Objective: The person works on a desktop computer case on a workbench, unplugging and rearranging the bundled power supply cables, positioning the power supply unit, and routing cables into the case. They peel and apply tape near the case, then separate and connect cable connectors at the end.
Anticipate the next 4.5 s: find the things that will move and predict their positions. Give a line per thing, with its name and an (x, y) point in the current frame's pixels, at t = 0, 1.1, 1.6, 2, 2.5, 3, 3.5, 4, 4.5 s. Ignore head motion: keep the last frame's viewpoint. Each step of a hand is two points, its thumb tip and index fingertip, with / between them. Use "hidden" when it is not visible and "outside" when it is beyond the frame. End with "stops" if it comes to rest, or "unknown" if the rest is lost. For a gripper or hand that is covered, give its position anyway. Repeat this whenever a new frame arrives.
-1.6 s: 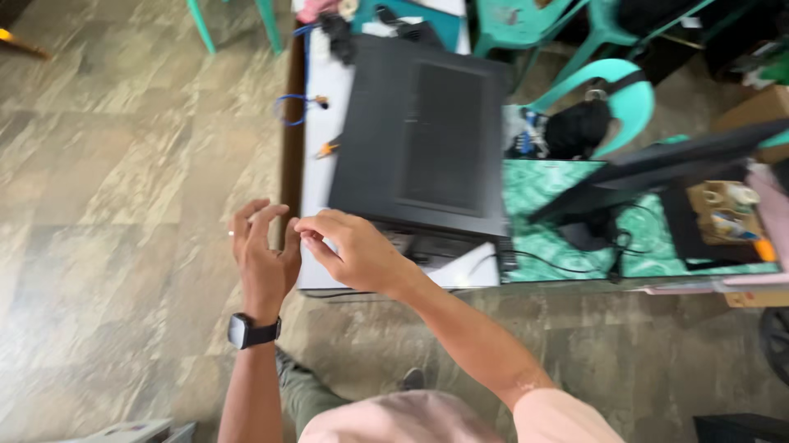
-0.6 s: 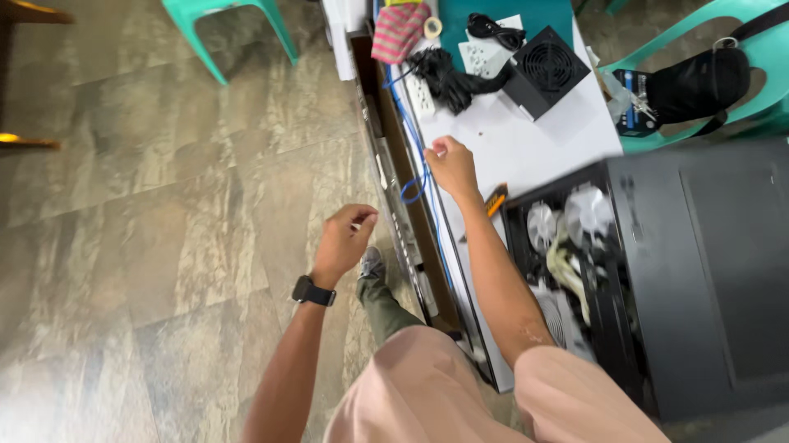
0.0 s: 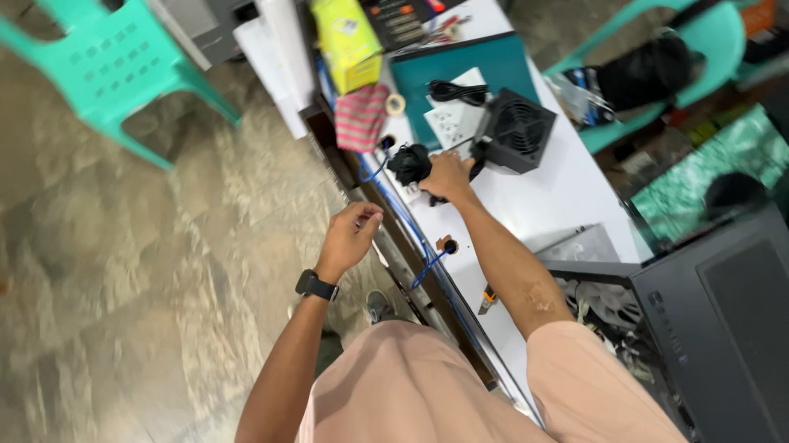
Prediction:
black power supply unit with attached cables: (513, 130) (479, 159) outside hidden hidden hidden hidden hidden hidden
left hand: (378, 216)/(379, 212) (442, 182)/(445, 172) (397, 257)/(362, 236) (270, 372)/(226, 348) outside outside outside (309, 341)/(303, 342) (346, 301)/(330, 295)
right hand: (422, 189)/(433, 165) (477, 191)/(479, 179) (400, 205)/(392, 195) (241, 290)/(234, 281) outside outside (248, 428)/(238, 406) (344, 281)/(330, 263) (361, 240)/(348, 234)

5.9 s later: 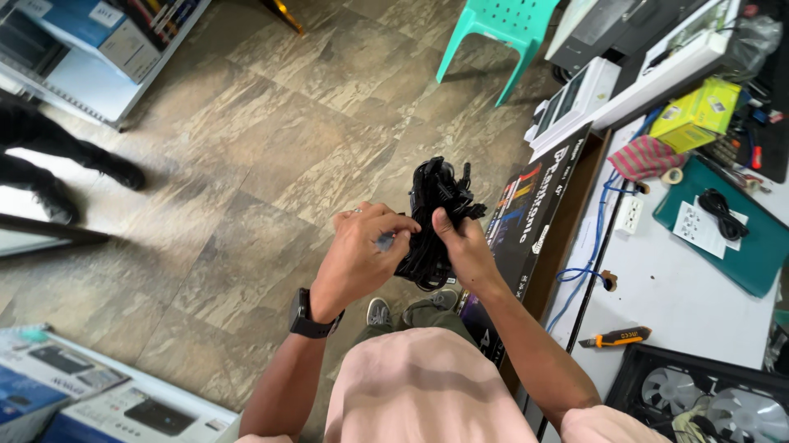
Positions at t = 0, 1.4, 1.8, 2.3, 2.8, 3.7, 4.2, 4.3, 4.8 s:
black power supply unit with attached cables: (425, 239) (439, 232) (432, 230) (401, 244) (367, 230) (334, 260) (366, 255) (375, 255) (400, 241)
thin black twist tie: hidden hidden hidden hidden hidden (412, 251) (447, 195) (453, 185) (485, 135)
left hand: (405, 236)/(413, 232) (440, 197)/(437, 175) (417, 221)/(425, 210) (405, 226)/(391, 203) (395, 265)/(341, 198) (345, 248)/(310, 202) (369, 228)/(348, 181) (381, 227)/(360, 177) (425, 206)/(407, 161)
right hand: (440, 212)/(435, 229) (470, 195)/(451, 199) (450, 198)/(442, 216) (428, 202)/(416, 208) (371, 227)/(366, 196) (358, 235)/(334, 220) (397, 186)/(390, 175) (410, 180)/(403, 174) (506, 151)/(502, 140)

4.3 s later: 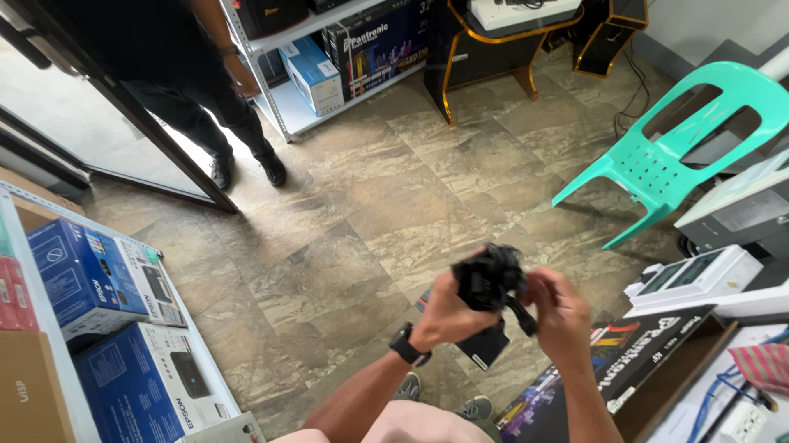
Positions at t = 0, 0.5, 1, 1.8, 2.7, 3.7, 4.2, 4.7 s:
black power supply unit with attached cables: (478, 330) (505, 329) (593, 310) outside outside outside outside outside
thin black twist tie: (558, 304) (606, 272) hidden hidden outside outside outside outside
left hand: (498, 308)/(498, 259) (541, 309)/(539, 264) (639, 281)/(610, 248) (760, 422)/outside outside outside outside outside
right hand: (535, 281)/(529, 273) (631, 296)/(630, 284) (572, 317)/(591, 288) outside outside outside outside outside

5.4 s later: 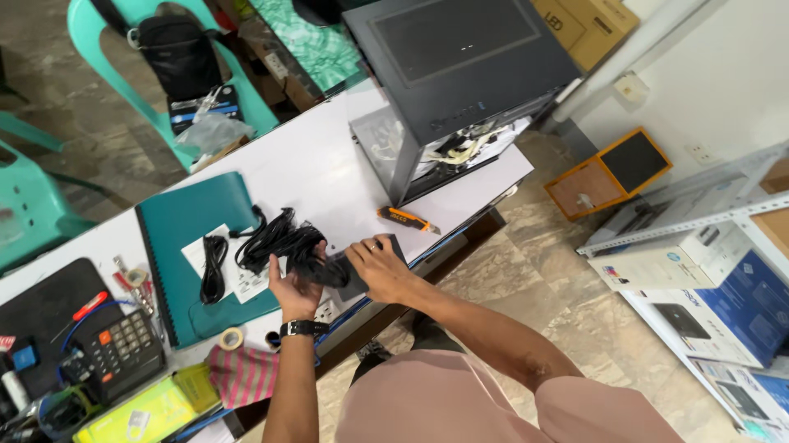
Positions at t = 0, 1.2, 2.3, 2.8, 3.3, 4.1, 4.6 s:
black power supply unit with attached cables: (365, 267) (553, 56) (481, 8) (477, 14) (479, 11) (471, 2) (471, 2)
left hand: (270, 255)/(309, 242) (212, 98)/(218, 40) (287, 115)/(293, 113) (278, 111)/(310, 110) (331, 121)/(361, 134) (513, 57)/(473, 37) (482, 49)/(451, 58)
right hand: (373, 288)/(350, 249) (520, 127)/(552, 59) (471, 80)/(477, 17) (480, 84)/(468, 20) (480, 82)/(467, 19) (529, 80)/(516, 50) (512, 70)/(492, 43)

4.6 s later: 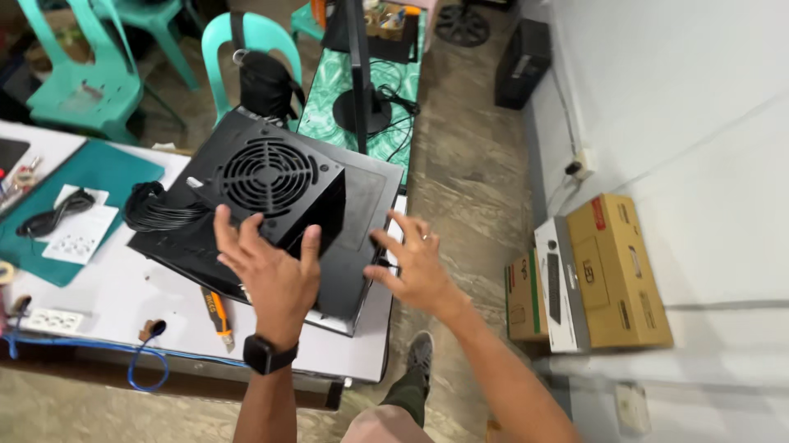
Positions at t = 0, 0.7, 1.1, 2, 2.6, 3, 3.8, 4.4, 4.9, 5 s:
black power supply unit with attached cables: (271, 185) (271, 185) (271, 185) (222, 195) (155, 186) (210, 142) (344, 177) (339, 211) stops
black desktop computer case: (284, 228) (280, 246) (269, 247) (251, 259) (199, 255) (193, 261) stops
left hand: (317, 231)/(257, 215) (284, 246)/(212, 236) (287, 270)/(221, 297) (278, 290)/(264, 279) (202, 303)/(181, 295) (187, 266)/(185, 263) (336, 209)/(311, 222) (332, 231)/(315, 244) (325, 219)/(303, 221) (321, 192)/(309, 187)
right hand: (367, 275)/(373, 238) (381, 233)/(327, 180) (382, 218)/(331, 182) (261, 241)/(207, 187) (188, 250)/(155, 175) (241, 191)/(214, 134) (372, 219)/(356, 175) (364, 245)/(344, 207) (370, 246)/(345, 213) (371, 234)/(351, 209)

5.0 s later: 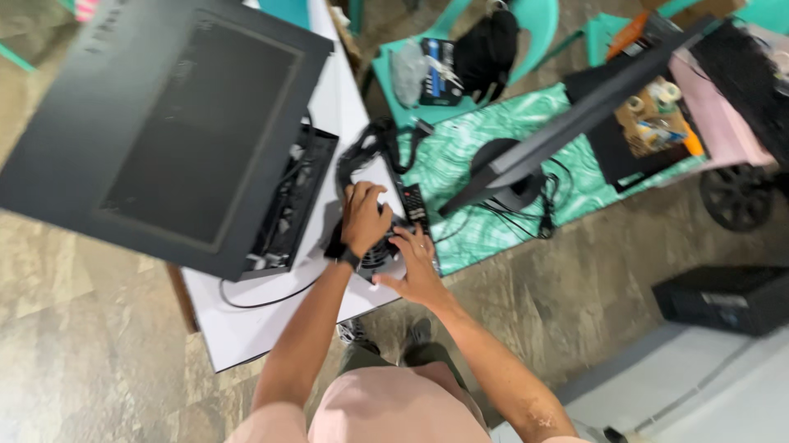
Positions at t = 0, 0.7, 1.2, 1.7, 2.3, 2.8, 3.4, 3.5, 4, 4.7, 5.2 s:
black power supply unit with attached cables: (374, 244) (359, 238) (375, 241) (366, 250) (366, 248) (364, 243) (358, 241) (359, 242) (359, 241) (346, 237) (336, 238)
left hand: (388, 202)/(385, 186) (395, 166)/(395, 148) (365, 219)/(353, 201) (373, 204)/(359, 184) (321, 184)/(335, 188) (322, 171)/(305, 164) (255, 163)/(251, 101) (258, 167)/(255, 104) (160, 134)/(166, 57) (77, 92)/(88, 3) (81, 57)/(66, 16)
right hand: (376, 280)/(390, 243) (397, 240)/(401, 225) (352, 192)/(352, 186) (354, 196)/(345, 193) (369, 202)/(368, 198) (370, 202)/(367, 202) (341, 245)/(351, 231) (337, 233)/(344, 222) (307, 199)/(311, 186) (299, 145)/(309, 132) (276, 118)/(278, 115)

